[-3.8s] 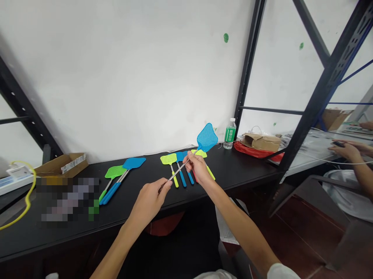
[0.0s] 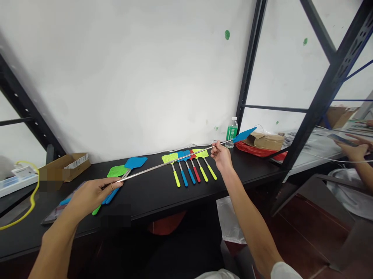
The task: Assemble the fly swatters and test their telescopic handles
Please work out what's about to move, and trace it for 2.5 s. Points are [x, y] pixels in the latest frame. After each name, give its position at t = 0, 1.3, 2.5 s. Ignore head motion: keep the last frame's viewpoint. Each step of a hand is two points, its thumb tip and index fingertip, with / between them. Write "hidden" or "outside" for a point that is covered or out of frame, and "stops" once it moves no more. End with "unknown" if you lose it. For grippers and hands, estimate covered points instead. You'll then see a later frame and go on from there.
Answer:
blue telescopic fly swatter: [159, 166] [150, 153] [146, 167]
right hand: [217, 139]/[214, 145] [208, 147]/[203, 147] [233, 140]/[226, 141]

